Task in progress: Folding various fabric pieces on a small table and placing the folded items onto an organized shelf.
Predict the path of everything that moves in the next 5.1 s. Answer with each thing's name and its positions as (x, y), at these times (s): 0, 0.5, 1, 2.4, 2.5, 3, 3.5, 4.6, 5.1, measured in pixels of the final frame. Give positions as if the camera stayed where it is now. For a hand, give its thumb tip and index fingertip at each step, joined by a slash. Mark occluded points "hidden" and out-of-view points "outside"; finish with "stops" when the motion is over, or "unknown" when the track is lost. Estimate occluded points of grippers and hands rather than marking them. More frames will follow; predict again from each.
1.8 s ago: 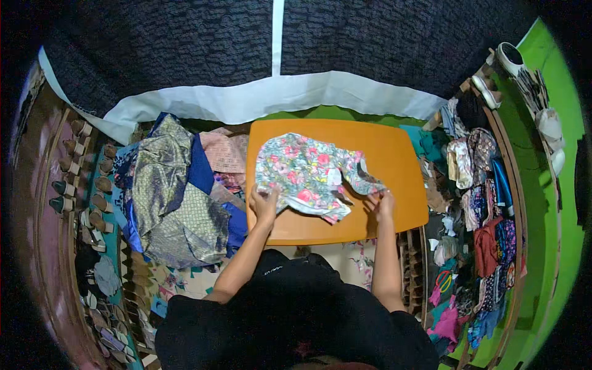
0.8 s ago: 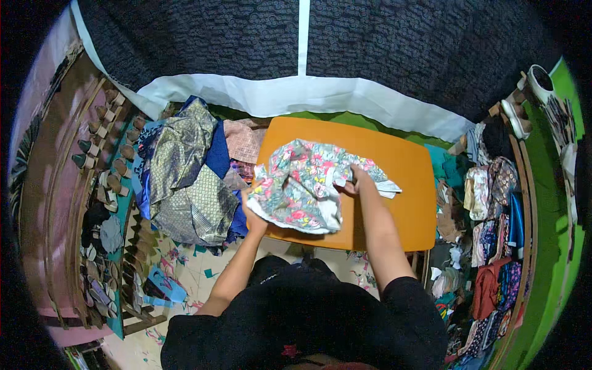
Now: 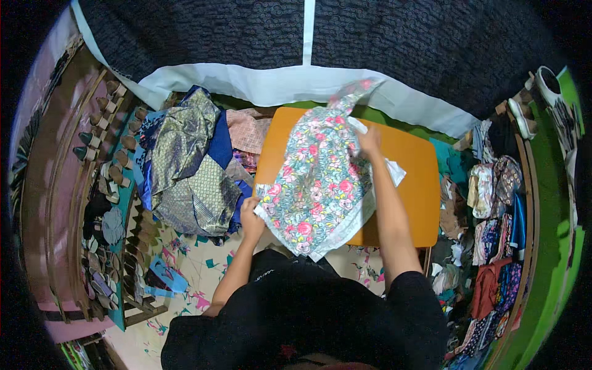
floral fabric piece: (319, 180) (325, 182) (326, 178) (344, 190) (348, 191) (351, 186) (370, 155) (370, 215) (353, 212)
left hand: (264, 206)/(260, 202) (276, 220)/(265, 193) (303, 247)/(314, 230) (367, 257)/(368, 250) (360, 253)/(362, 247) (290, 231)/(287, 210) (296, 163)/(296, 154) (282, 235)/(283, 232) (287, 263)/(287, 254)
right hand: (358, 129)/(372, 123) (354, 221)/(375, 221) (334, 235)/(338, 236) (379, 240)/(367, 241) (370, 241)/(363, 241) (386, 232)/(381, 228) (429, 159)/(422, 157) (427, 246)/(422, 245) (395, 257)/(402, 251)

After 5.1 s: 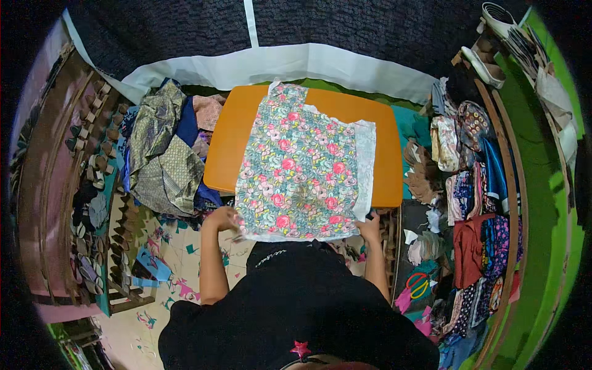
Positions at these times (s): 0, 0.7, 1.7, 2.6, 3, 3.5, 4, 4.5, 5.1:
floral fabric piece: (301, 171) (281, 148) (280, 155) (276, 161) (277, 168) (278, 155) (281, 138) (288, 139) (283, 151)
left hand: (237, 223)/(238, 215) (267, 163)/(267, 164) (257, 208)/(243, 203) (246, 201)/(256, 196) (240, 207)/(251, 206) (229, 185)/(236, 185) (261, 105)/(256, 112) (293, 101)/(293, 99) (279, 153)/(289, 148)
right hand: (356, 220)/(364, 214) (266, 203)/(255, 188) (291, 211)/(293, 215) (311, 203)/(308, 187) (299, 199)/(299, 192) (299, 204)/(296, 191) (285, 197)/(284, 187) (288, 200)/(284, 184) (295, 191)/(276, 181)

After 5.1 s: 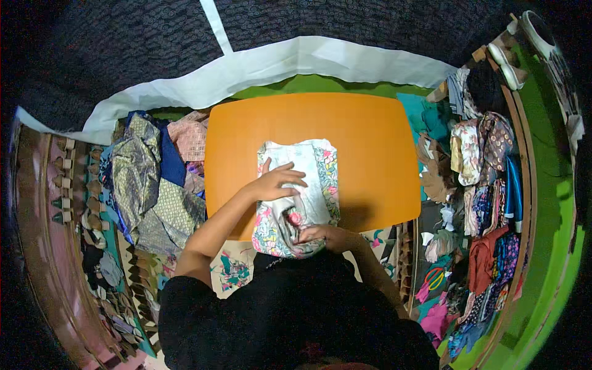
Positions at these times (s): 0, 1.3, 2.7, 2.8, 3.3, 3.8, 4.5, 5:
floral fabric piece: (298, 196) (301, 179) (307, 181) (303, 182) (297, 180) (303, 147) (300, 198) (302, 177)
left hand: (293, 198)/(303, 187) (276, 204)/(277, 200) (324, 136)/(321, 126) (307, 151)/(301, 137) (277, 169)/(255, 162) (270, 163)/(269, 145) (269, 216)/(285, 208) (274, 176)/(274, 177)
right hand: (321, 241)/(301, 238) (334, 175)/(340, 170) (336, 198)/(345, 192) (333, 188)/(344, 177) (316, 168)/(339, 154) (339, 158)/(340, 146) (330, 216)/(318, 209) (326, 178)/(335, 178)

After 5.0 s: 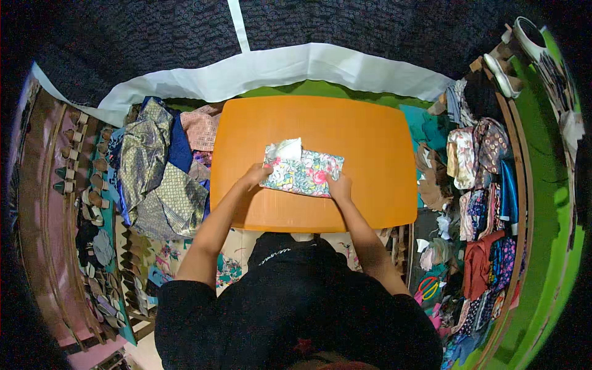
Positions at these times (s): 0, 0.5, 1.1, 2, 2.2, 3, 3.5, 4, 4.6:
floral fabric piece: (302, 172) (298, 170) (314, 175) (416, 325) (413, 327) (430, 327) (435, 323) (437, 326) (427, 330)
left hand: (275, 168)/(275, 171) (280, 158)/(264, 152) (291, 157)/(293, 156) (422, 312)/(426, 306) (423, 317)/(430, 312) (440, 315)/(444, 311) (440, 315)/(447, 310) (438, 316)/(446, 312) (369, 298)/(378, 292)
right hand: (325, 175)/(334, 176) (301, 171)/(308, 150) (305, 203)/(311, 175) (414, 336)/(419, 328) (418, 338)/(422, 331) (432, 343)/(437, 338) (439, 333)/(444, 331) (437, 335)/(437, 334) (374, 314)/(381, 318)

